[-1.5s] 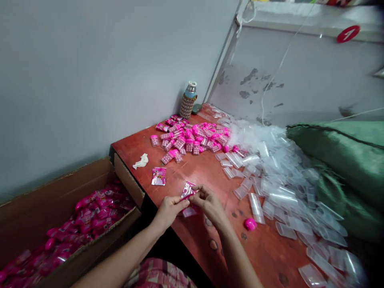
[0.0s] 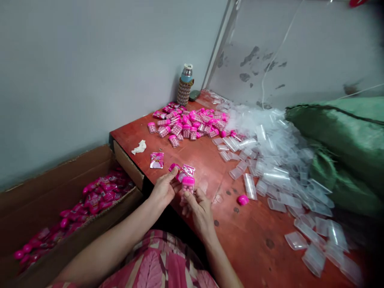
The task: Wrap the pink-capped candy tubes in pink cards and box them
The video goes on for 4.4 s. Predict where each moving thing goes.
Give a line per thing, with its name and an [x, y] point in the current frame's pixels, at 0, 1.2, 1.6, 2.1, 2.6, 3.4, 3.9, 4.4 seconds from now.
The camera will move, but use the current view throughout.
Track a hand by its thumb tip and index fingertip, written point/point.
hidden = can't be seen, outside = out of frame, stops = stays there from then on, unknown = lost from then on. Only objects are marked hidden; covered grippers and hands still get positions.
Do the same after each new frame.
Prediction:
pink printed wrapper sleeve: [178, 172] [196, 171] [195, 172] [192, 173] [186, 175] hidden hidden hidden
pink-capped candy tube: [187, 188] [195, 186] [195, 186] [192, 183] [187, 180] hidden hidden hidden
left hand: [178, 169]/[177, 171] [197, 179]/[198, 184] [198, 182]/[197, 185] [195, 184]/[194, 188] [189, 184]/[189, 193] [173, 174]/[172, 165] [187, 177]/[192, 172] [183, 175]/[185, 179]
right hand: [187, 190]/[185, 193] [195, 191]/[192, 192] [193, 192]/[191, 193] [190, 194]/[189, 194] [191, 190]/[191, 189] [195, 184]/[194, 188] [198, 179]/[200, 178] [187, 170]/[188, 167]

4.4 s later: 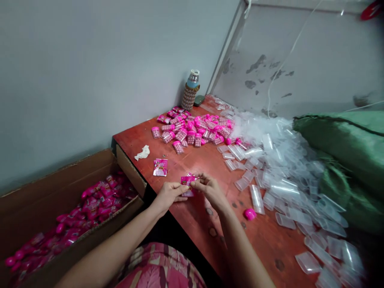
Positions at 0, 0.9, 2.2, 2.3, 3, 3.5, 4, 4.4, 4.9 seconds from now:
pink printed wrapper sleeve: [188, 184] [168, 169] [195, 175] [195, 176] [174, 181] hidden hidden hidden hidden
pink-capped candy tube: hidden [187, 183] [195, 189] [195, 189] [175, 184] hidden hidden hidden hidden
pink printed wrapper sleeve: hidden hidden hidden hidden [194, 183] [194, 183] [197, 184] [186, 182] [170, 180]
left hand: [189, 186]/[190, 190] [169, 169]/[168, 170] [198, 185]/[197, 193] [198, 186]/[197, 195] [175, 189]/[178, 196] [193, 188]/[195, 178] [193, 186]/[198, 182] [188, 182]/[189, 188] [173, 179]/[171, 184]
right hand: [193, 181]/[193, 177] [187, 190]/[186, 190] [194, 195]/[194, 195] [195, 195]/[194, 195] [176, 192]/[181, 190] [203, 190]/[202, 193] [201, 183]/[204, 180] [191, 178]/[193, 173] [195, 141]/[201, 138]

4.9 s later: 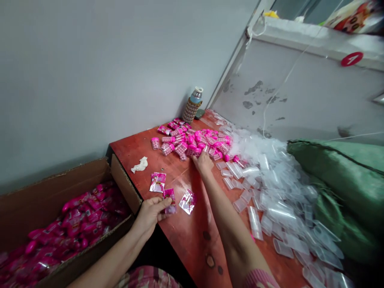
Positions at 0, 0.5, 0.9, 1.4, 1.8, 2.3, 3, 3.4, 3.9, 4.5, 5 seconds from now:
pink printed wrapper sleeve: [170, 201] [172, 193] [182, 195] [194, 199] [197, 199] [198, 201] [196, 205] [182, 210] hidden hidden hidden
pink-capped candy tube: [197, 153] [206, 179] [192, 216] [196, 218] [197, 216] [196, 215] [195, 215] [182, 211] hidden hidden hidden
pink printed wrapper sleeve: hidden hidden hidden hidden hidden hidden hidden [194, 204] [194, 204] [198, 204] [184, 204]
left hand: [172, 198]/[169, 204] [171, 190]/[171, 189] [179, 192]/[180, 194] [197, 204]/[194, 204] [200, 205]/[199, 215] [203, 211]/[202, 217] [201, 218]/[198, 224] [187, 222]/[188, 229] [193, 210]/[195, 200] [194, 209]/[194, 197] [185, 203]/[181, 213]
right hand: [195, 156]/[201, 153] [206, 182]/[207, 187] [192, 228]/[189, 224] [196, 225]/[194, 222] [197, 226]/[193, 223] [197, 225]/[193, 223] [198, 227]/[196, 220] [189, 224]/[191, 216] [204, 220]/[201, 222] [203, 201]/[207, 194] [206, 166]/[202, 163]

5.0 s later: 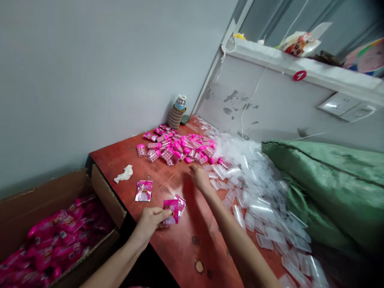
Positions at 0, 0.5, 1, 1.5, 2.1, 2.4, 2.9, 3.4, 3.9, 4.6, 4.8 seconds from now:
pink printed wrapper sleeve: [171, 211] [158, 205] [168, 205] [175, 208] [179, 208] [182, 206] [184, 207] [181, 210] [179, 213] [134, 205] hidden
pink-capped candy tube: hidden [189, 169] [183, 226] [182, 228] [182, 228] [182, 226] [184, 226] [182, 223] [179, 219] [136, 207] hidden
left hand: [172, 210]/[168, 221] [160, 202]/[158, 207] [166, 202]/[166, 202] [178, 207]/[177, 213] [186, 217]/[183, 224] [187, 217]/[186, 221] [187, 218]/[187, 225] [186, 224]/[184, 229] [183, 224]/[183, 233] [133, 220]/[143, 219] [139, 209]/[148, 200]
right hand: [192, 170]/[188, 168] [190, 169]/[190, 170] [184, 231]/[181, 228] [183, 233]/[179, 229] [186, 232]/[180, 230] [184, 232]/[181, 226] [188, 233]/[185, 227] [185, 235]/[185, 231] [183, 232]/[185, 231] [170, 233]/[172, 230] [189, 225]/[187, 229]

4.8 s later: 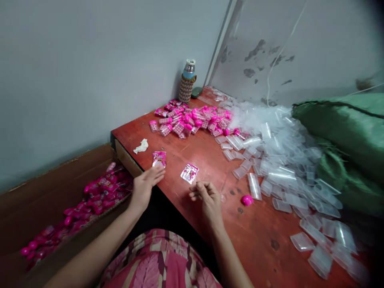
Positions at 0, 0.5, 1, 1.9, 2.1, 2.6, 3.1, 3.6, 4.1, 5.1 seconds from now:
pink printed wrapper sleeve: [190, 173] [193, 172] [188, 175] [166, 164] [172, 163] [182, 164] [185, 164] [187, 162] [191, 161] [184, 175]
pink-capped candy tube: hidden hidden hidden [186, 163] [184, 179] [188, 183] [190, 184] [189, 184] [191, 180] [185, 178]
left hand: [153, 168]/[161, 163] [191, 175]/[195, 171] [189, 175]/[190, 180] [165, 160]/[165, 161] [173, 161]/[172, 163] [186, 166]/[184, 168] [192, 172]/[191, 176] [192, 170]/[195, 172] [194, 172]/[194, 173] [190, 185]/[191, 188]
right hand: [199, 184]/[197, 187] [201, 180]/[201, 179] [190, 172]/[190, 165] [189, 163]/[188, 165] [187, 182]/[186, 183] [192, 183]/[190, 183] [194, 185]/[191, 184] [193, 186]/[192, 183] [195, 184]/[195, 180] [191, 186]/[192, 185]

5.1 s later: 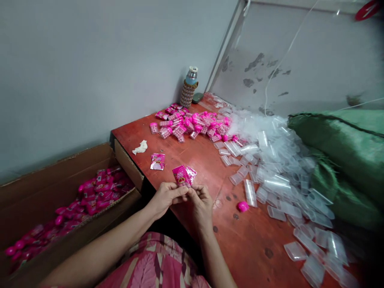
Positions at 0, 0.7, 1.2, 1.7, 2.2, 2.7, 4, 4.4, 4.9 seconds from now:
pink printed wrapper sleeve: hidden [189, 175] [192, 174] [177, 176] [165, 169] [178, 169] [192, 173] [189, 177] hidden
pink-capped candy tube: hidden hidden hidden hidden [186, 134] [190, 188] [190, 186] [190, 182] hidden
left hand: [188, 188]/[188, 191] [187, 178]/[190, 173] [190, 179]/[189, 169] [177, 175]/[177, 182] [164, 168]/[164, 174] [178, 168]/[176, 169] [196, 183]/[195, 190] [193, 185]/[192, 189] [157, 168]/[162, 164]
right hand: [188, 189]/[190, 188] [201, 186]/[199, 188] [198, 173]/[202, 168] [184, 140]/[185, 145] [181, 132]/[186, 135] [187, 192]/[186, 188] [190, 190]/[187, 193] [191, 193]/[194, 187] [196, 184]/[195, 188]

